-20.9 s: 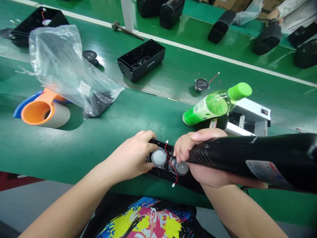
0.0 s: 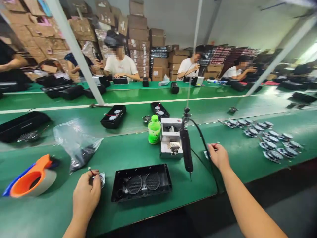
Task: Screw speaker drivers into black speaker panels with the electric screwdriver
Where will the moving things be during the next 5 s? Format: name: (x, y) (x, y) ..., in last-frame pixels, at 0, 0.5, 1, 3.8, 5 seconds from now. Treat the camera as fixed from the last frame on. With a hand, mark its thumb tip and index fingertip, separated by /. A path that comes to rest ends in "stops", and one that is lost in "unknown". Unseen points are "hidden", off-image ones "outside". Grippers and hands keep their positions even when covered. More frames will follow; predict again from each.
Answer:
round silver speaker driver with wire: (98, 180) (95, 183) (90, 187) (103, 170) (135, 186)
round silver speaker driver with wire: hidden hidden (167, 183) (150, 180) (148, 173)
left hand: (97, 175)/(98, 176) (96, 187)/(98, 174) (93, 190)/(93, 177) (102, 169)/(103, 147) (128, 195)/(134, 179)

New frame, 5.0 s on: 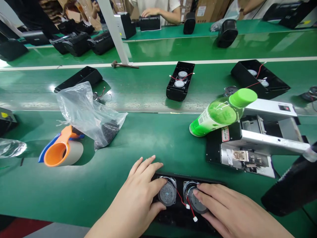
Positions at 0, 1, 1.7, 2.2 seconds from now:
left hand: (157, 200)/(166, 185) (157, 199)/(166, 185) (163, 203)/(166, 186) (157, 201)/(166, 180)
right hand: (212, 213)/(194, 196) (206, 209)/(192, 194) (204, 208)/(193, 193) (220, 216)/(207, 202)

